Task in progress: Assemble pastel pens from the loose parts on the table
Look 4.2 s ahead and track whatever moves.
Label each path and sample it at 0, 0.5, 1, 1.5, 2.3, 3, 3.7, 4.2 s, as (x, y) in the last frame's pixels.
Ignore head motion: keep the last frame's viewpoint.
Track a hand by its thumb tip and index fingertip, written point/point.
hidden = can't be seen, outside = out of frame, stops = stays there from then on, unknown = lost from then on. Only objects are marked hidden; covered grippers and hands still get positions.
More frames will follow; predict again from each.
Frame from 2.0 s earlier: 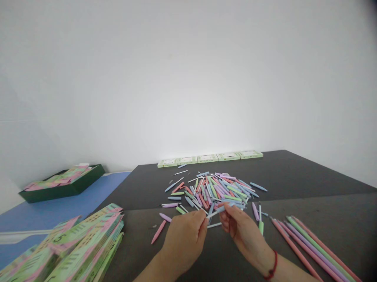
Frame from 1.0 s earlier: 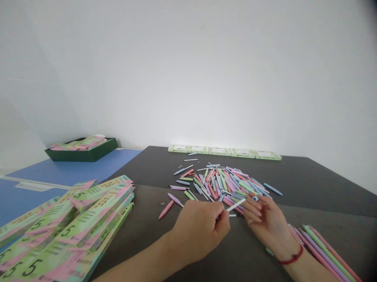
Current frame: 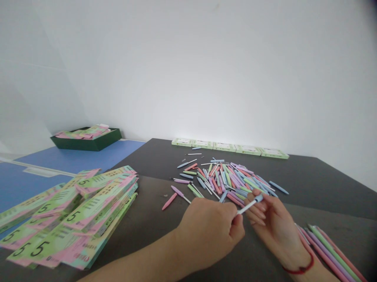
blue tapered pen barrel: (259, 198) (254, 201) (249, 198) (244, 198) (241, 202) (233, 211) (236, 206) (229, 202)
white pen refill: (246, 208) (234, 209) (226, 205) (218, 203) (218, 203) hidden hidden hidden
left hand: (237, 217)/(229, 229) (232, 210)/(226, 229) (225, 207)/(220, 220) (222, 204)/(220, 208) (219, 207)/(217, 199) (215, 214)/(221, 204) (224, 209)/(225, 209) (216, 205)/(217, 209)
right hand: (259, 194)/(257, 195) (251, 199)/(243, 204) (245, 195)/(234, 199) (238, 197)/(237, 197) (234, 199)/(226, 201) (224, 210)/(219, 211) (224, 208)/(220, 207) (232, 207)/(232, 202)

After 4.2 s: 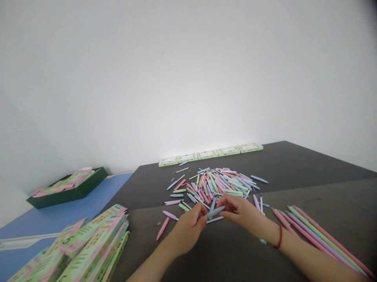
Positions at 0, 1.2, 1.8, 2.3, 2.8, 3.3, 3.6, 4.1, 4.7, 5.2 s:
blue tapered pen barrel: (216, 211) (216, 222) (214, 223) (214, 226) (214, 226) (218, 232) (218, 230) (222, 234) (228, 220) (229, 219)
white pen refill: hidden hidden hidden hidden hidden hidden hidden hidden (209, 226) (200, 208)
left hand: (205, 218)/(207, 222) (207, 229)/(211, 226) (207, 230)/(211, 225) (210, 234)/(213, 227) (211, 233)/(213, 227) (216, 241)/(219, 232) (218, 240)/(219, 233) (215, 243)/(219, 236) (211, 229)/(210, 233) (195, 211)/(193, 220)
right hand: (219, 215)/(218, 210) (218, 215)/(225, 228) (220, 224)/(222, 226) (221, 226)/(225, 229) (223, 227)/(226, 230) (231, 237)/(228, 240) (229, 234)/(232, 242) (228, 237)/(236, 248) (231, 226)/(228, 227) (237, 222)/(236, 222)

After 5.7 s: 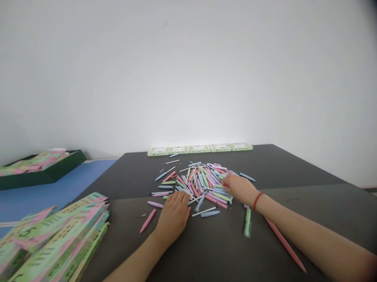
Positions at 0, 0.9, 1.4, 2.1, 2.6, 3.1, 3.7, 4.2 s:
blue tapered pen barrel: (210, 214) (210, 214) (210, 214) (210, 214) (210, 214) (220, 237) (225, 259) (225, 259)
blue pen upper barrel with clicker: (184, 201) (177, 209) stops
long blue pen barrel: hidden (214, 225) (212, 222) (206, 221) (208, 235) (208, 238) (202, 231) (200, 230)
left hand: (188, 208)/(192, 201) (218, 228)/(224, 220) (216, 227)/(221, 223) (207, 214)/(211, 222) (211, 226)/(209, 230) (208, 230)/(210, 222) (205, 223)/(208, 217) (204, 222)/(208, 218)
right hand: (226, 185)/(227, 189) (217, 223)/(212, 223) (221, 228)/(220, 232) (222, 211)/(218, 214) (229, 206)/(228, 209) (213, 193)/(216, 192) (215, 184)/(216, 187) (231, 200)/(233, 203)

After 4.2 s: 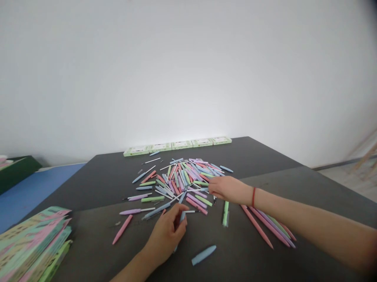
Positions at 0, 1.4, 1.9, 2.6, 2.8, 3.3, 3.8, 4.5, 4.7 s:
long blue pen barrel: (180, 230) (180, 223) (181, 233) (179, 232) (177, 232) (178, 236) (178, 238) hidden hidden
white pen refill: hidden (219, 196) (195, 229) (187, 217) (186, 216) (190, 219) (191, 219) (193, 233) (194, 235)
left hand: (184, 220)/(188, 215) (182, 223)/(188, 216) (195, 228)/(193, 233) (187, 224)/(187, 234) (184, 223)/(187, 232) (187, 226)/(187, 238) (188, 227)/(187, 239) (195, 232)/(199, 243) (198, 227)/(203, 239)
right hand: (210, 194)/(212, 196) (218, 197)/(216, 198) (194, 219)/(198, 220) (227, 178)/(225, 181) (224, 178)/(221, 181) (202, 192)/(204, 198) (197, 197)/(200, 202) (193, 209)/(195, 211) (192, 211)/(193, 214)

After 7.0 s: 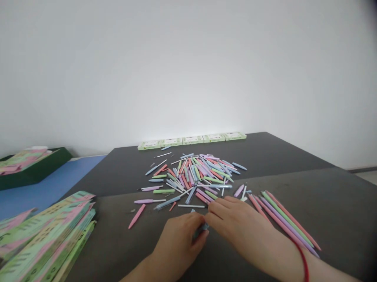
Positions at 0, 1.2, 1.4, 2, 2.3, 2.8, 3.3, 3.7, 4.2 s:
blue tapered pen barrel: (203, 228) (203, 222) (201, 221) (201, 228) (200, 222) hidden hidden hidden (154, 192)
blue pen upper barrel with clicker: (167, 203) (167, 203) (167, 203) (163, 207) (163, 215) (162, 233) (184, 209) (200, 191) (212, 190)
white pen refill: (186, 192) (186, 192) (186, 192) (188, 203) (189, 210) (192, 223) (206, 240) stops
white pen refill: hidden (208, 215) (204, 215) (209, 220) (206, 215) (188, 200) (154, 179) (164, 181) (151, 180)
left hand: (202, 233)/(205, 235) (207, 222)/(214, 229) (204, 220)/(211, 228) (204, 226)/(209, 242) (202, 222)/(207, 237) (189, 205)/(192, 216) (160, 185)/(163, 193) (169, 188)/(172, 196) (157, 183)/(159, 189)
right hand: (213, 222)/(212, 229) (212, 206)/(209, 214) (208, 210)/(208, 219) (171, 207)/(173, 205) (177, 197)/(177, 195) (194, 208)/(190, 211) (169, 225)/(170, 229) (204, 191)/(203, 191) (210, 185)/(211, 191)

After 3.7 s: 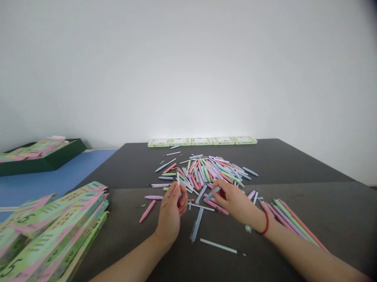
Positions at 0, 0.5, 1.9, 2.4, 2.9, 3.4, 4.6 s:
blue tapered pen barrel: hidden (167, 189) hidden (197, 220) (194, 218) (189, 211) (195, 223)
blue pen upper barrel with clicker: (213, 193) (225, 192) (214, 210) (215, 215) (205, 210) (201, 209) (216, 227)
white pen refill: (178, 179) (165, 177) (199, 207) (202, 211) (199, 208) (192, 200) (197, 213)
left hand: (182, 186)/(185, 194) (170, 180)/(172, 187) (203, 214)/(204, 217) (209, 222)/(212, 215) (204, 214)/(204, 216) (199, 209)/(200, 210) (209, 220)/(208, 218)
right hand: (216, 192)/(214, 193) (222, 188)/(222, 193) (208, 202)/(203, 204) (208, 201)/(202, 204) (204, 211)/(199, 221) (207, 222)/(209, 232) (181, 202)/(180, 201)

